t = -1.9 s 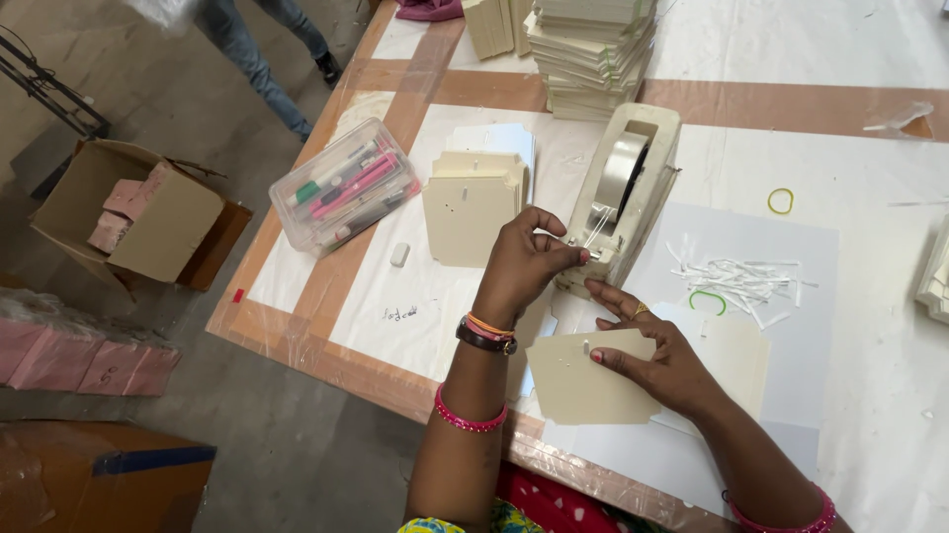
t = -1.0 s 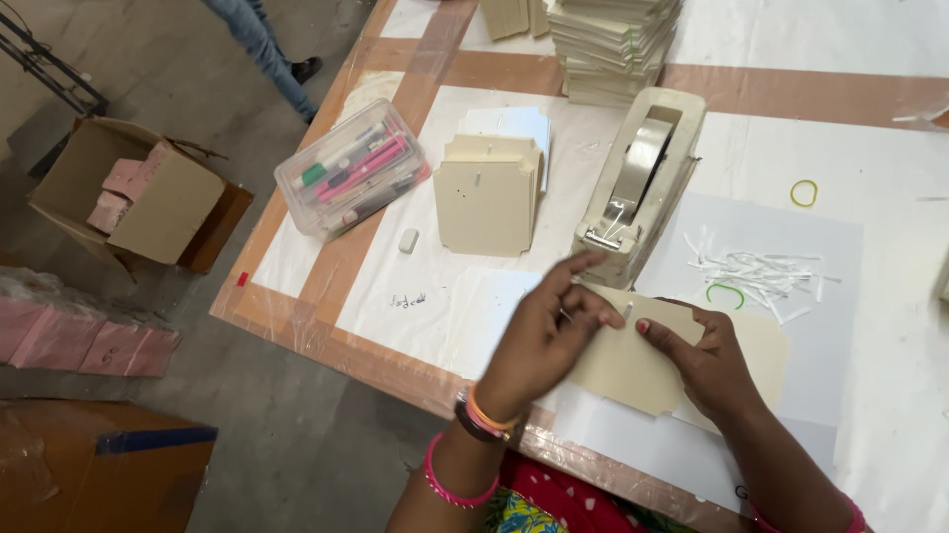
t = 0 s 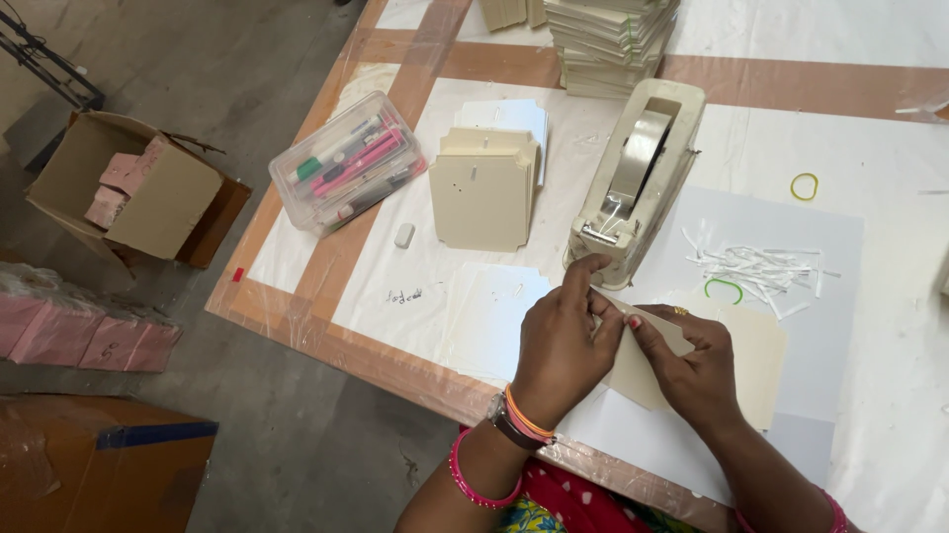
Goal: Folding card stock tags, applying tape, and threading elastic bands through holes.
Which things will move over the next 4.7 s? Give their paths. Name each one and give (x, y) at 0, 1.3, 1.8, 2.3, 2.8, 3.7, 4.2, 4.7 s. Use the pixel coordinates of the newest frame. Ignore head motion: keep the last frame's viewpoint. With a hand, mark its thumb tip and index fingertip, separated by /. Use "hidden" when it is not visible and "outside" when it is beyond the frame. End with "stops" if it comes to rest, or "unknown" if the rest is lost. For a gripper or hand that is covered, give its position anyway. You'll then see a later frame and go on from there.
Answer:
cream card tag with elastic loop: (641, 352) (630, 372) (634, 370) (523, 327) (516, 332) stops
cream card tag with elastic loop: (737, 360) (737, 360) (737, 360) (737, 360) (746, 374) (641, 374) (605, 379) (611, 381)
left hand: (617, 313)/(606, 259) (617, 298)/(618, 295) (610, 349)/(600, 301) (576, 343)/(555, 278) (662, 399)/(714, 289) (573, 233)/(570, 218) (605, 213)/(602, 218) (608, 216)/(590, 198)
right hand: (635, 322)/(625, 313) (660, 328)/(654, 321) (653, 322)/(643, 326) (745, 374)/(790, 297) (727, 413)/(764, 307) (632, 354)/(626, 337) (598, 353)/(592, 333) (595, 355)/(588, 330)

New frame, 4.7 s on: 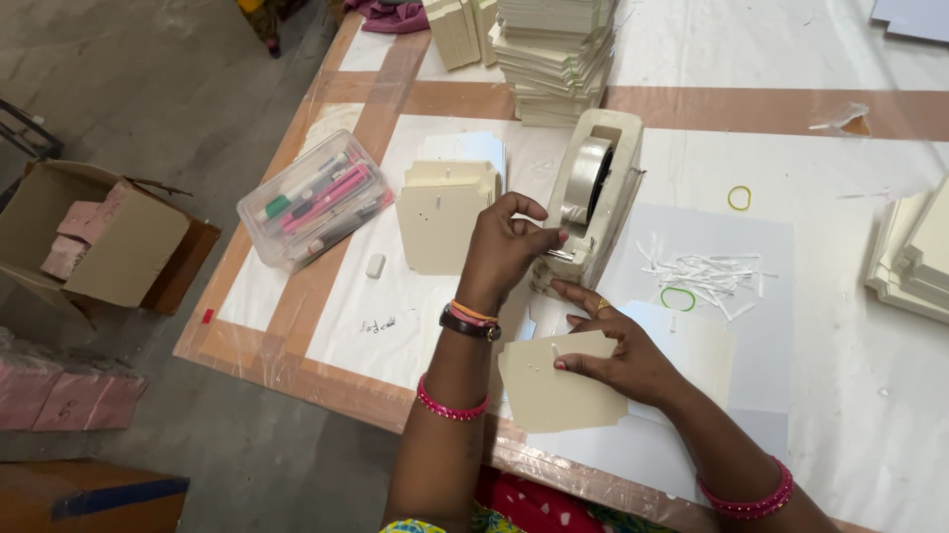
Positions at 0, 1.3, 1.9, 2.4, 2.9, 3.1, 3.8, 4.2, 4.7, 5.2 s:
cream card tag with elastic loop: (564, 382) (634, 341) (632, 357) (628, 352) (474, 333) stops
cream card tag with elastic loop: (682, 355) hidden hidden hidden hidden hidden (674, 366) (668, 367) (581, 375) (562, 361)
left hand: (560, 234)/(543, 219) (580, 331)/(563, 249) (623, 329)/(595, 255) (645, 342)/(581, 272) (474, 302)/(458, 288) (495, 315)/(460, 271) (633, 397)/(647, 298) (622, 344)/(616, 312) (552, 234)/(549, 244) (550, 225)/(550, 227)
right hand: (557, 364)/(550, 342) (659, 334)/(651, 317) (641, 355)/(631, 330) (667, 325)/(662, 322) (666, 358)/(688, 295) (679, 401)/(698, 301) (679, 399)/(705, 302) (669, 360)/(664, 348) (577, 371)/(566, 349) (559, 361)/(551, 343)

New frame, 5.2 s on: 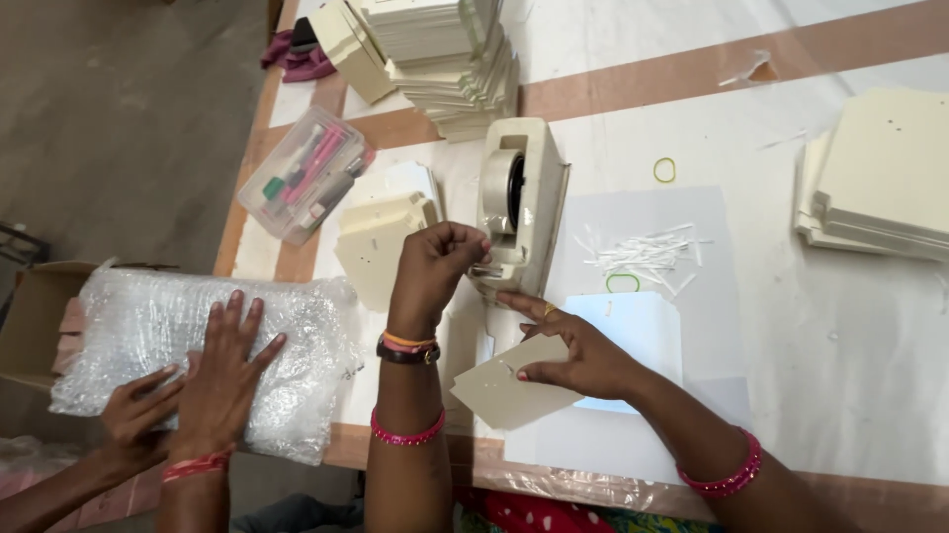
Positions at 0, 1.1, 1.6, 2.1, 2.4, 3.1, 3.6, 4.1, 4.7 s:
cream card tag with elastic loop: (519, 382) (615, 356) (672, 382) (676, 395) (689, 385) (751, 426) (746, 421) (736, 425) (642, 414)
left hand: (483, 242)/(485, 243) (473, 313)/(456, 268) (641, 352)/(627, 284) (659, 355)/(631, 289) (686, 360)/(621, 310) (775, 390)/(717, 346) (765, 378)/(719, 357) (757, 377)/(717, 366) (618, 373)/(619, 341)
right hand: (521, 379)/(510, 362) (628, 338)/(627, 330) (672, 372)/(662, 365) (666, 385)/(657, 363) (686, 391)/(686, 366) (756, 397)/(747, 386) (758, 394)/(751, 386) (745, 402)/(737, 388) (760, 404)/(743, 389)

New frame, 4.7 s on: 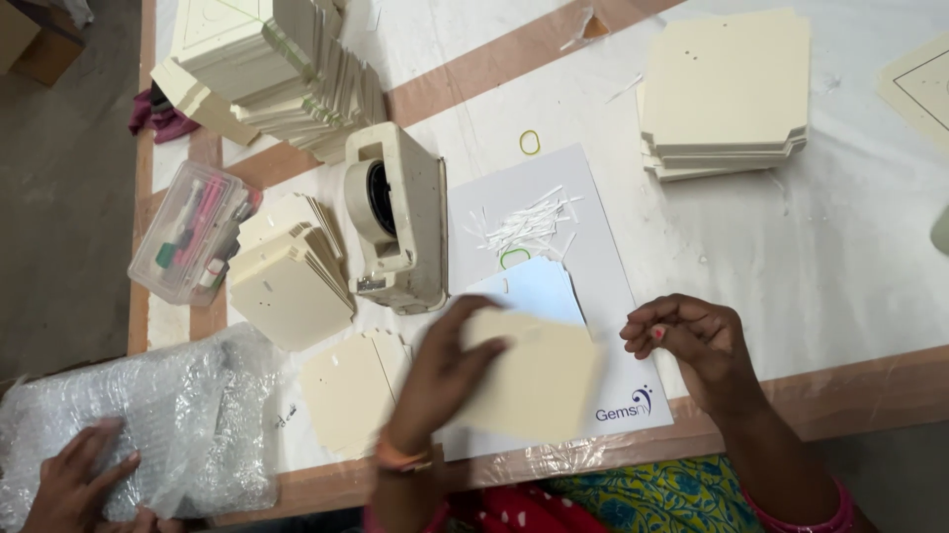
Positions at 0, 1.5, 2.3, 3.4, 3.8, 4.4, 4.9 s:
cream card tag with elastic loop: (526, 375) (370, 382) stops
small stack of cream cards: hidden (736, 108) (741, 60) (705, 323) (735, 349) (736, 322) (737, 317)
left hand: (508, 342)/(503, 312) (689, 170)/(682, 68) (726, 49)/(693, 59) (637, 310)/(644, 279) (653, 337)/(647, 287) (662, 317)/(655, 275) (684, 346)/(646, 286)
right hand: (657, 330)/(640, 321) (524, 428)/(543, 387) (785, 80)/(845, 35) (770, 327)/(764, 290) (777, 373)/(803, 345) (786, 373)/(854, 311) (728, 389)/(814, 326)

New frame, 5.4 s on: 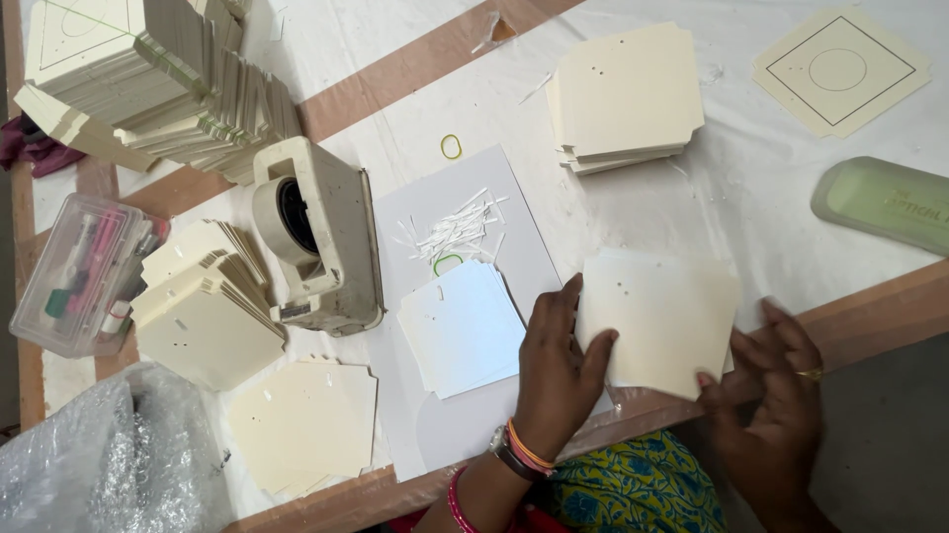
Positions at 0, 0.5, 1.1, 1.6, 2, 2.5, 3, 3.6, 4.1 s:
cream card with punched holes: (657, 321) (695, 369) (727, 334) (672, 340) (683, 339) (696, 333) (589, 270) (667, 283) (667, 283)
cream card with printed square and circle: hidden hidden hidden hidden hidden hidden (671, 313) (706, 346) (704, 353)
short white elastic string: hidden hidden (535, 220) hidden hidden hidden hidden hidden (674, 325)
left hand: (610, 335)/(575, 275) (494, 229)/(495, 232) (531, 234)/(520, 233) (691, 427)/(663, 308) (718, 441)/(673, 289) (736, 420)/(687, 273) (558, 259)/(562, 253) (605, 256)/(600, 237) (666, 328)/(646, 295)
right hand: (705, 376)/(733, 336) (715, 357)/(740, 327) (757, 348)/(769, 328) (672, 409)/(688, 365) (704, 430)/(707, 322) (724, 422)/(717, 327) (733, 329)/(741, 283) (779, 304)/(788, 283) (690, 338)/(678, 316)

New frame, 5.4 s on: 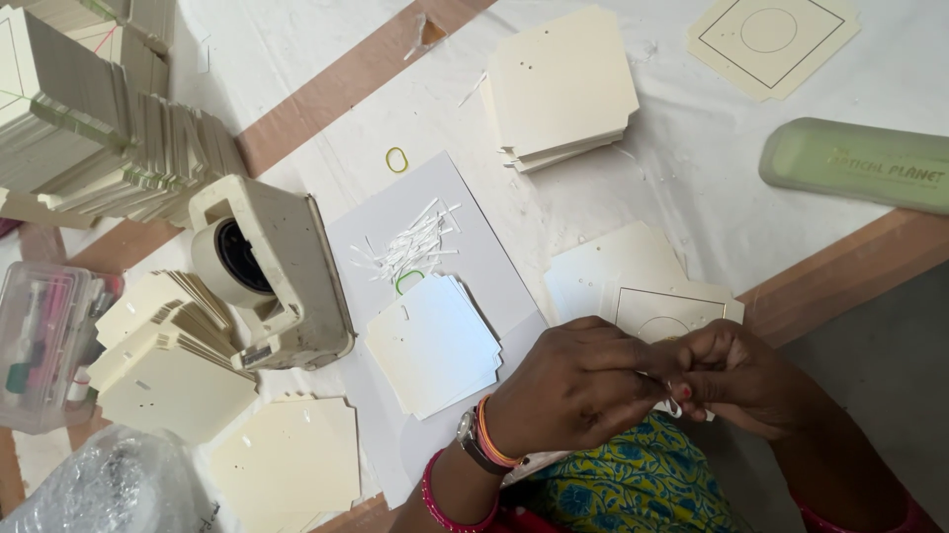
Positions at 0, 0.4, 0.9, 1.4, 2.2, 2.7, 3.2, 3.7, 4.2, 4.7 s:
cream card with printed square and circle: (672, 338) (672, 338) (672, 338) (672, 338) (693, 358) (714, 350) (735, 344) (705, 345) (696, 360) (712, 365)
short white elastic string: (670, 401) (671, 369) (672, 364) (678, 361) (728, 370) (744, 370) (750, 373) (730, 347) (721, 362) (730, 350)
left hand: (653, 406)/(661, 397) (657, 383)/(657, 374) (664, 373)/(655, 367) (666, 370)/(655, 358) (673, 367)/(672, 332) (699, 385)/(711, 330) (702, 393)/(727, 337) (701, 419)/(723, 339) (701, 365)/(701, 360) (712, 370)/(707, 356)
right hand: (682, 384)/(683, 397) (688, 377)/(674, 354) (692, 375)/(681, 357) (699, 372)/(689, 357) (714, 366)/(728, 357) (723, 362)/(740, 353) (724, 363)/(743, 353) (708, 363)/(737, 357) (712, 367)/(732, 366) (721, 373)/(741, 369)

